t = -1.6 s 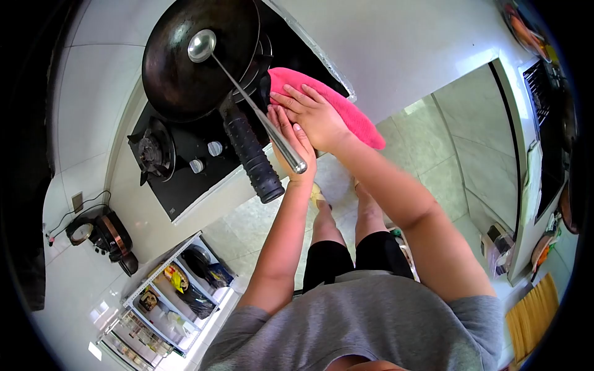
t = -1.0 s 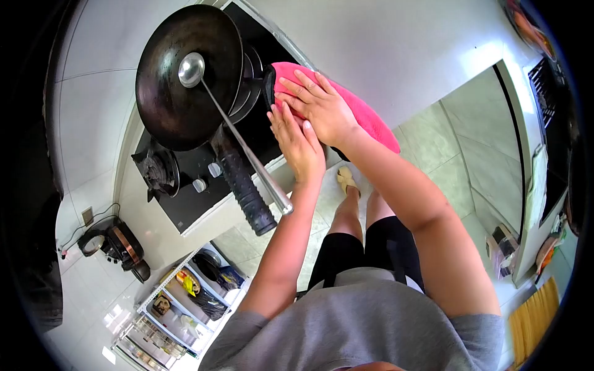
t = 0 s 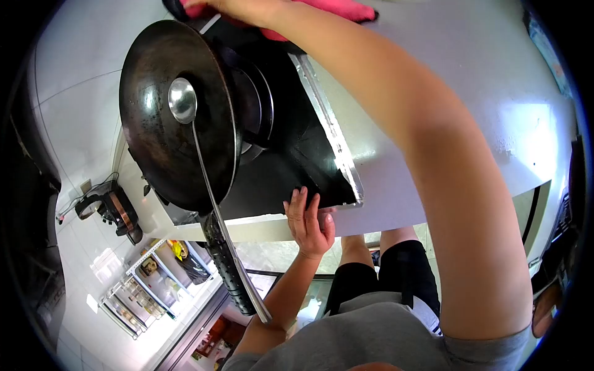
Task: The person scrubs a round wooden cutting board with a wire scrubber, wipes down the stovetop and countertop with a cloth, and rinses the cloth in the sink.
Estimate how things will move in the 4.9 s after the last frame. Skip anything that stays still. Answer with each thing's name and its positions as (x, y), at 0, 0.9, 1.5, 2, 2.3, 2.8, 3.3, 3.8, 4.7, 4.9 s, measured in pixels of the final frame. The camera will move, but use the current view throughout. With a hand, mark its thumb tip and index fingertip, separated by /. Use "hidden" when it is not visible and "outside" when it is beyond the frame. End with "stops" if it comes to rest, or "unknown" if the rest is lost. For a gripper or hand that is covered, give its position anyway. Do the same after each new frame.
pink cloth with black trim: (299, 11) (360, 71) (455, 171) (506, 136) (529, 137) hidden (488, 345) (339, 335) (253, 287) (223, 279)
left hand: (327, 215)/(313, 196) (327, 218)/(313, 198) (327, 222)/(318, 204) (328, 222)/(319, 204) (328, 222)/(319, 207) (327, 226)/(319, 213) (350, 320)/(371, 289) (320, 338)/(327, 325) (208, 285)/(204, 280) (179, 242)/(173, 238)
right hand: outside (284, 67)/(280, 32) (427, 149)/(420, 122) (500, 159)/(522, 137) (545, 135)/(543, 120) unknown

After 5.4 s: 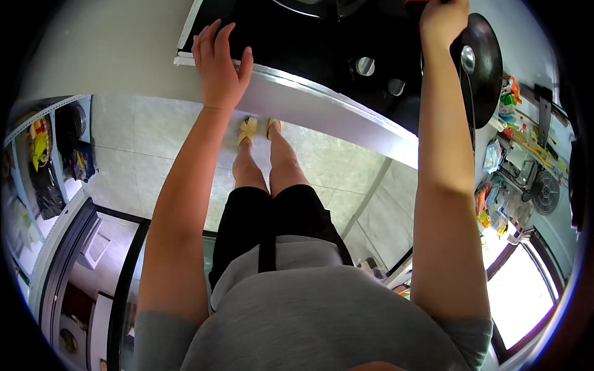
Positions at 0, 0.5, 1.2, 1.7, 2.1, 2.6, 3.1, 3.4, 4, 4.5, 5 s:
pink cloth with black trim: (414, 3) (401, 36) (380, 84) (400, 80) (395, 28) (411, 90) (350, 116) (383, 36) (326, 84) (428, 142) (437, 198)
left hand: (246, 47)/(234, 25) (251, 52)/(243, 27) (251, 53)/(245, 31) (251, 53)/(244, 31) (252, 52)/(246, 30) (251, 52)/(246, 31) (252, 53)/(245, 30) (250, 53)/(244, 30) (252, 53)/(247, 31) (255, 52)/(250, 31) (275, 86)/(278, 70)
right hand: outside (403, 1)/outside (389, 79)/(392, 64) (407, 84)/(413, 60) (407, 28)/(408, 13) (407, 105)/(408, 84) (366, 118)/(363, 93) (399, 27)/(394, 6) (328, 109)/(324, 81) (427, 149)/(430, 135) (442, 206)/(444, 198)

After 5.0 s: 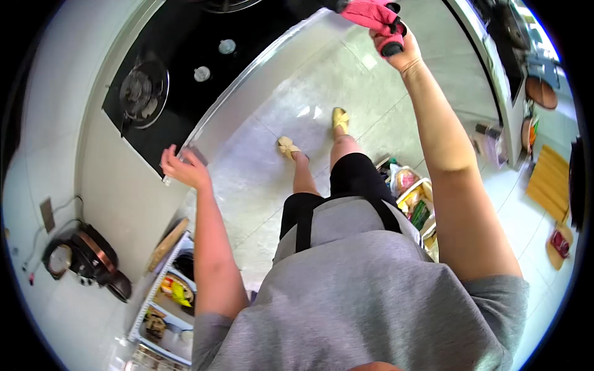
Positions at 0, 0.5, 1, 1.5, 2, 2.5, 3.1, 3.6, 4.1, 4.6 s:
pink cloth with black trim: (376, 20) (394, 53) (316, 7) (296, 0) outside outside outside outside outside outside
left hand: (186, 150)/(177, 146) (376, 63)/(373, 63) (314, 8)/(284, 7) outside outside outside outside outside outside outside
right hand: (391, 17)/(379, 12) (403, 69)/(391, 57) (391, 30)/(381, 16) (419, 41)/(409, 34) (447, 36)/(439, 32) (464, 32)/(457, 27) outside outside stops

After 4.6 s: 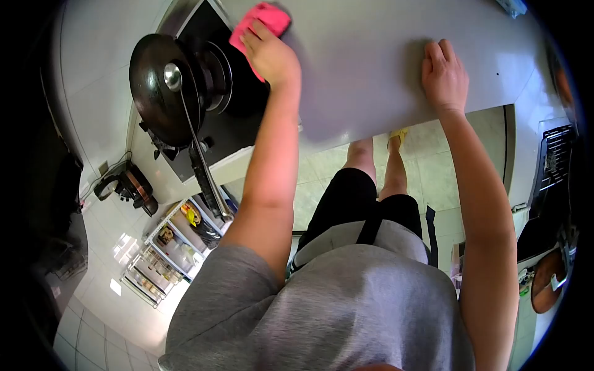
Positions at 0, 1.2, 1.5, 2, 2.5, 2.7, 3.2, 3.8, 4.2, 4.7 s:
pink cloth with black trim: (260, 32) (280, 107) (340, 109) (287, 86) (339, 68) (422, 55) (267, 41) (451, 0) (412, 35) (487, 64)
left hand: (269, 37)/(254, 23) (291, 114)/(281, 96) (339, 131)/(338, 104) (295, 112)/(289, 83) (356, 92)/(337, 59) (422, 85)/(419, 46) (270, 60)/(256, 38) (437, 17)/(458, 3) (393, 57)/(417, 42) (482, 84)/(493, 60)
right hand: (430, 58)/(431, 55) (431, 56)/(431, 54) (433, 55)/(432, 54) (434, 58)/(433, 54) (437, 58)/(436, 55) (455, 58)/(455, 52) (468, 66)/(469, 59) (469, 65)/(470, 60) (481, 176)/(480, 173) (480, 229)/(480, 226)

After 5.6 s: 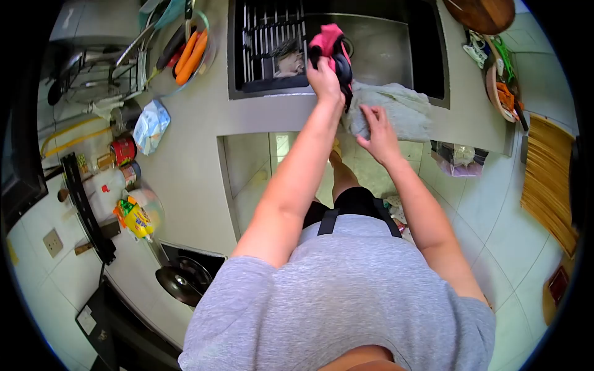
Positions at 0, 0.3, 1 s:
pink cloth with black trim: (330, 54) (323, 31) (305, 59)
left hand: (322, 57)/(323, 50) (317, 31)/(317, 24) (284, 49)/(297, 39)

